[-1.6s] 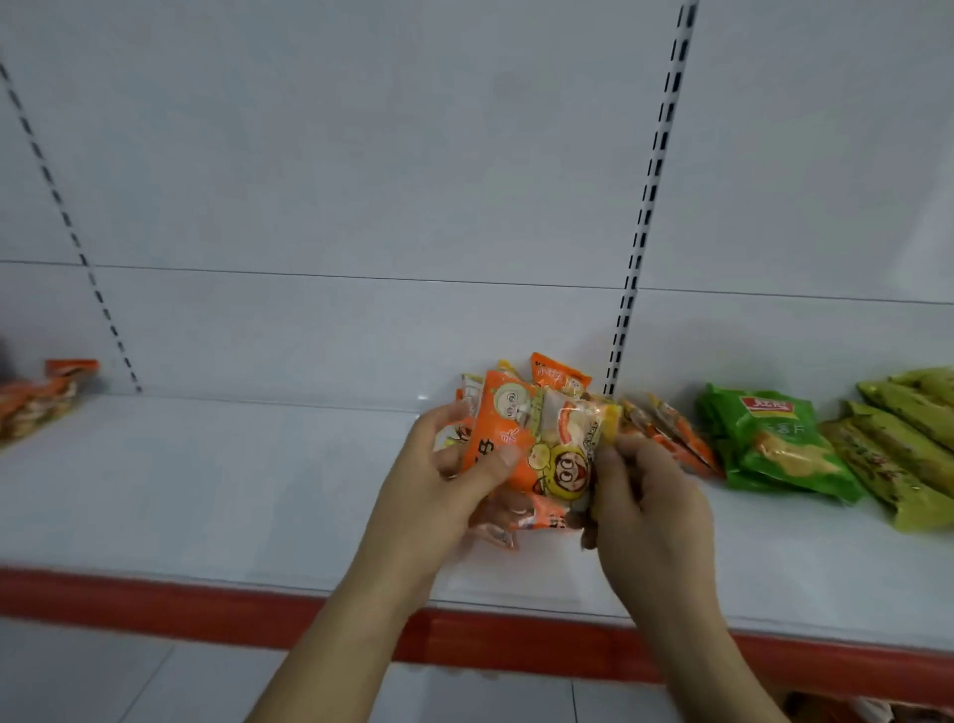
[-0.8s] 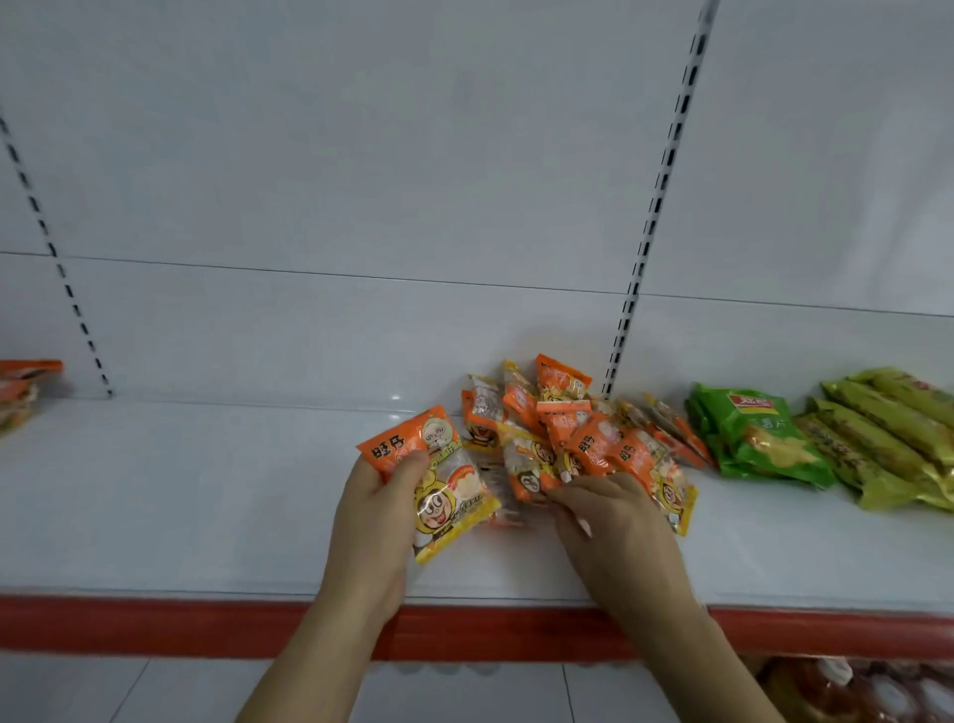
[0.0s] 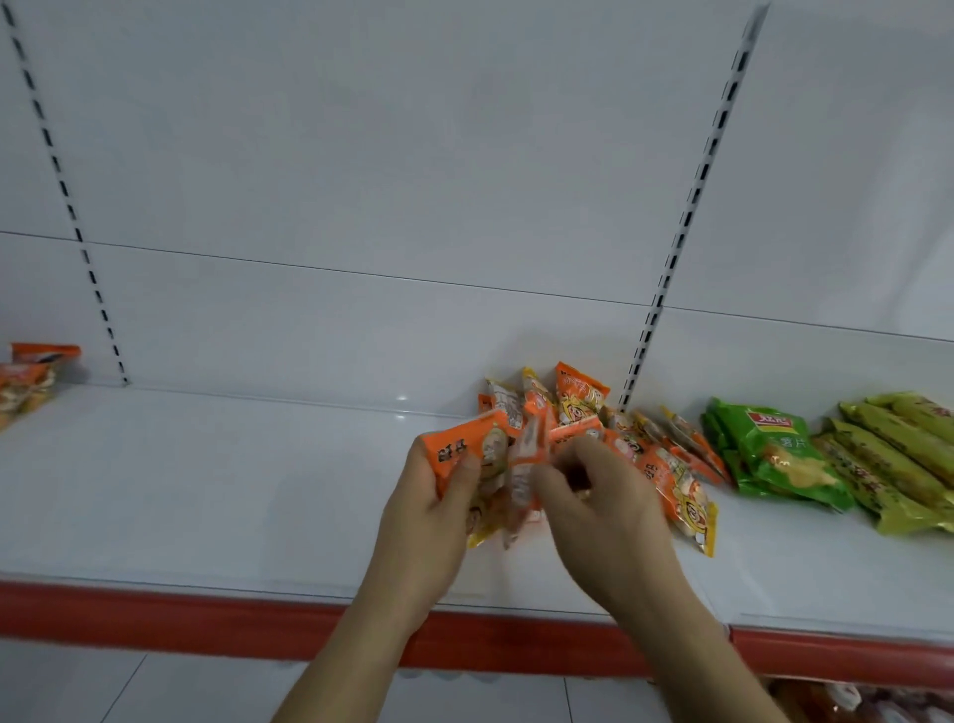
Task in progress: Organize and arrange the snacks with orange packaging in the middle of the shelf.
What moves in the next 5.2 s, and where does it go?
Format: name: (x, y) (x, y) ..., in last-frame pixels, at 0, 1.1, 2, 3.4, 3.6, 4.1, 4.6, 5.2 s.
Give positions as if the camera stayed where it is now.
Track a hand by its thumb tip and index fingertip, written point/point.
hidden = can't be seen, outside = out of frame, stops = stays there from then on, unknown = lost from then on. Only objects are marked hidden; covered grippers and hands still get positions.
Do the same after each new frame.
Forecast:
orange snack packet: (468, 465) (432, 449) (552, 454) (213, 510) outside outside outside outside
orange snack packet: (526, 474) (482, 453) hidden hidden hidden hidden hidden hidden
orange snack packet: hidden (627, 473) hidden hidden hidden outside outside outside
orange snack packet: hidden hidden (625, 457) (324, 514) (82, 544) outside (91, 379) (117, 381)
left hand: (470, 444)/(475, 435) (471, 425)/(457, 430) (613, 437)/(570, 421) (285, 484)/(285, 458) (43, 544)/(111, 483) outside outside outside
right hand: (534, 464)/(543, 490) (472, 483)/(482, 431) (624, 502)/(624, 464) (303, 509)/(350, 511) (95, 518)/(109, 538) outside (107, 375)/(120, 355) (129, 379)/(150, 375)

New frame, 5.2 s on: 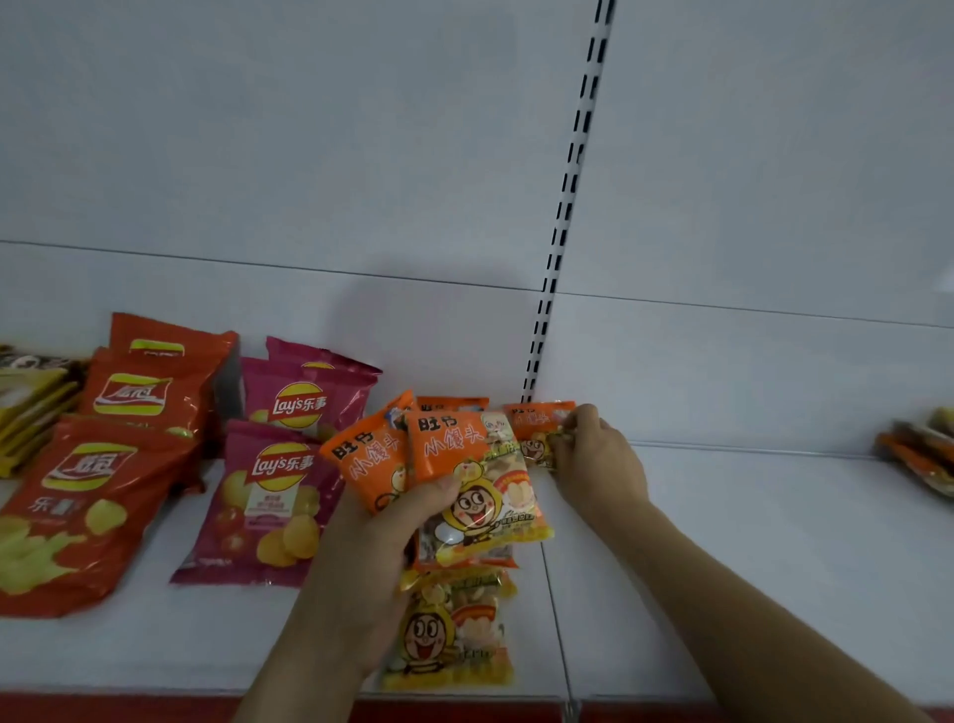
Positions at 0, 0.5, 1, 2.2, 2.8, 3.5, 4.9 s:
orange snack packet: (373, 462) (454, 451) (368, 450) (484, 463) (474, 431) (533, 450) hidden
orange snack packet: hidden hidden (457, 476) (625, 447) (549, 458) (594, 527) (504, 498)
orange snack packet: (473, 484) (567, 486) (550, 456) (570, 467) stops
orange snack packet: (538, 435) hidden hidden hidden hidden hidden (557, 422)
left hand: (465, 496)/(465, 450) (531, 463)/(522, 423) (457, 466)/(454, 426) (518, 446)/(515, 427) (540, 446)/(535, 418) (582, 461)/(569, 436) (552, 508)/(509, 453)
right hand: (560, 434)/(574, 428) (562, 463)/(560, 470) (572, 452)/(570, 472) (624, 431)/(652, 432) (588, 482)/(576, 456) (610, 477)/(581, 413) (592, 448)/(583, 459)

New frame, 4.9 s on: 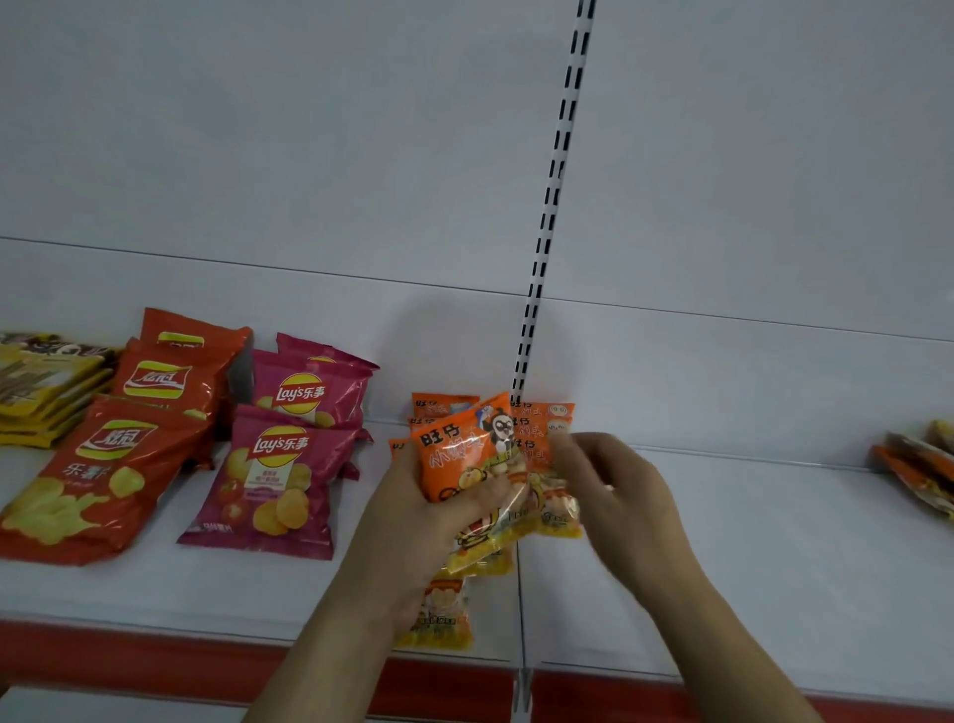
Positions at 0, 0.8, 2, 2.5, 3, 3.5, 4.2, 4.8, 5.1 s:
orange snack packet: hidden (436, 499) (548, 567) (540, 569) stops
orange snack packet: (473, 480) (538, 519) (543, 495) stops
left hand: (511, 488)/(479, 439) (421, 438)/(431, 425) (512, 511)/(509, 502) (833, 580)/(763, 510) outside outside outside outside outside
right hand: (554, 437)/(549, 449) (557, 508)/(570, 530) (571, 533)/(611, 504) (905, 622)/(912, 570) outside outside outside outside outside

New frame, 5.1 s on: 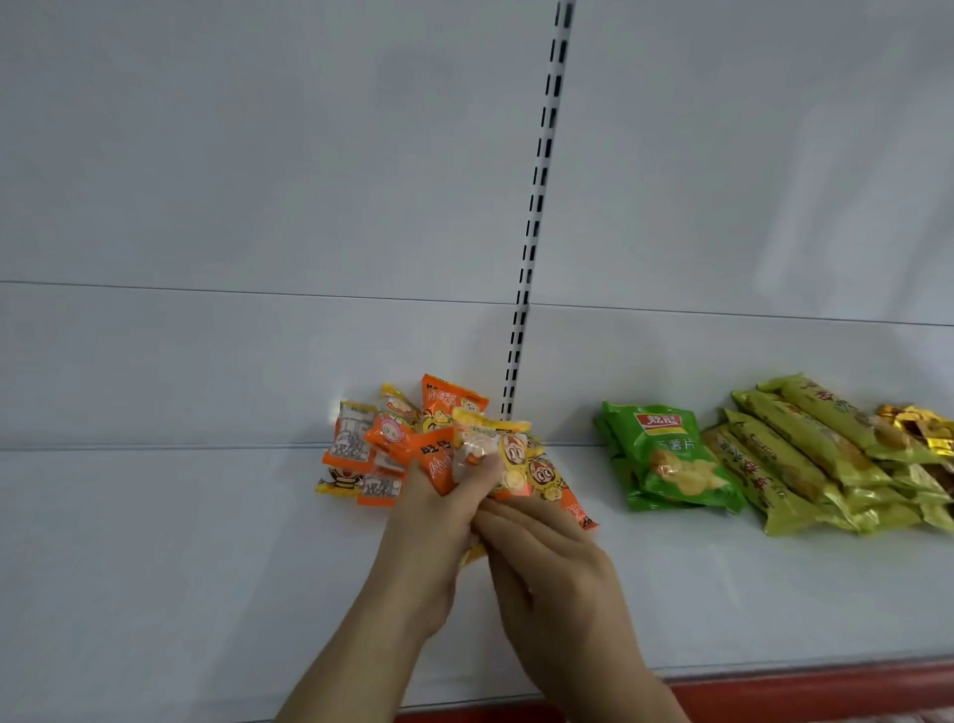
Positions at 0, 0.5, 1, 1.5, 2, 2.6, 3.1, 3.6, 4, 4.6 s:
orange snack packet with blue figure: (435, 465) (391, 456) (373, 453) (349, 454) (249, 471) (183, 531) hidden hidden hidden hidden
orange snack packet: (492, 455) (451, 471) hidden hidden hidden hidden hidden hidden hidden hidden
orange snack packet: (556, 489) (543, 455) (449, 478) (419, 490) (345, 556) (294, 631) outside outside outside outside
orange snack packet: hidden (501, 451) (505, 455) (435, 463) (350, 482) (249, 508) outside outside outside outside
orange snack packet: (452, 402) (452, 402) (452, 402) (452, 402) (457, 422) (341, 493) outside outside outside outside
left hand: (497, 448)/(493, 439) (451, 454)/(437, 417) (450, 460)/(421, 422) (425, 429)/(423, 414) (353, 469)/(344, 442) (283, 486)/(288, 471) outside outside outside outside
right hand: (491, 530)/(468, 504) (519, 469)/(543, 442) (496, 483)/(500, 435) (473, 501)/(451, 456) (436, 440)/(475, 422) (365, 522)/(365, 451) outside outside outside outside

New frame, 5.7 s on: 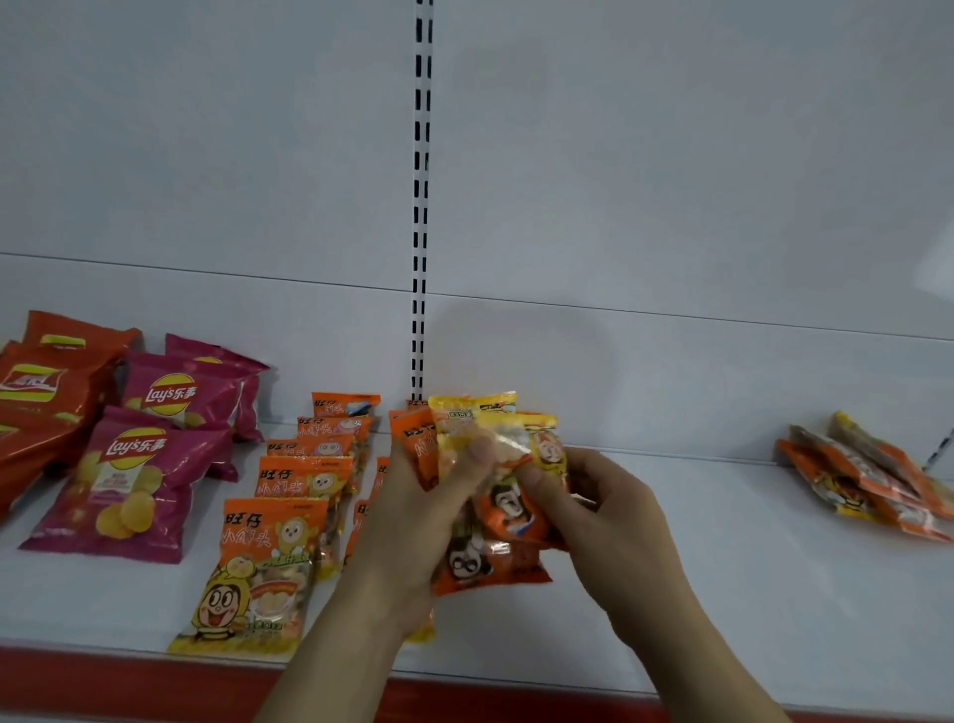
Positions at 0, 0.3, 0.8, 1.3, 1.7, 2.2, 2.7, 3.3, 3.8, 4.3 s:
orange snack packet with blue figure: (416, 444) (403, 443) (436, 437) (361, 445) (333, 451) (368, 454) (412, 447) (428, 452) (426, 466) (363, 465)
orange snack packet: (471, 413) (463, 413) (500, 421) (429, 414) (399, 419) (433, 423) (475, 423) (485, 438) (484, 461) (436, 467)
orange snack packet: (484, 555) (484, 505) (480, 525) (448, 512) (427, 516) (456, 521) (499, 523) (541, 524) (581, 454) (526, 510)
orange snack packet: (522, 480) (579, 442) (554, 510) (593, 453) (525, 471) (527, 468) hidden hidden hidden (529, 451)
left hand: (496, 444)/(478, 416) (489, 460)/(456, 416) (528, 478)/(490, 427) (467, 458)/(419, 423) (431, 465)/(391, 432) (465, 468)/(429, 434) (478, 423)/(477, 410) (515, 463)/(488, 422) (505, 464)/(478, 426) (450, 458)/(414, 424)
right hand: (525, 460)/(528, 455) (589, 440)/(590, 411) (556, 469)/(563, 412) (620, 429)/(618, 422) (541, 447)/(564, 436) (521, 485)/(526, 450) (498, 508)/(505, 479) (540, 492)/(563, 438) (602, 447)/(606, 439) (530, 480)/(556, 463)

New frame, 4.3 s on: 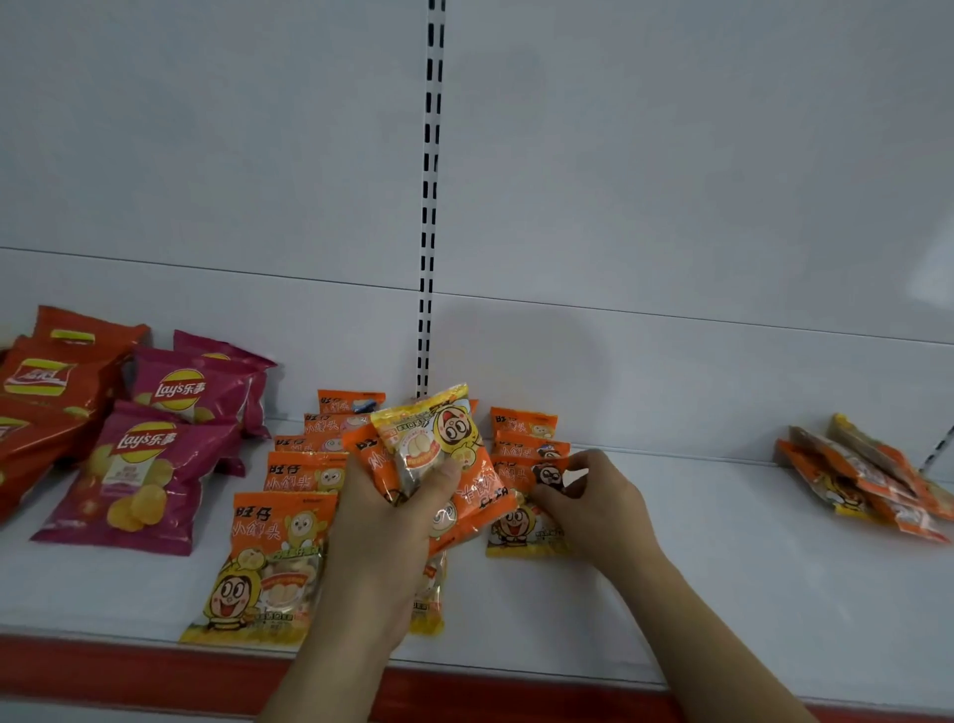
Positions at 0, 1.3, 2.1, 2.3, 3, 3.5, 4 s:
orange snack packet with blue figure: (373, 459) (488, 453) (445, 512) (453, 520) (553, 545) (537, 585) (536, 547)
orange snack packet: (444, 462) (553, 514) (534, 533) (530, 535) (529, 520) (529, 508) (529, 508)
orange snack packet: (529, 507) hidden (530, 474) stops
left hand: (458, 453)/(422, 420) (532, 472)/(510, 429) (426, 459)/(436, 446) (445, 462)/(446, 455) (510, 488)/(496, 468) (517, 609)/(520, 576) (611, 601)/(608, 581)
right hand: (534, 477)/(559, 461) (572, 471)/(585, 405) (550, 493)/(575, 440) (525, 543)/(535, 488) (565, 533)/(566, 525) (548, 582)/(569, 504) (695, 629)/(701, 578)

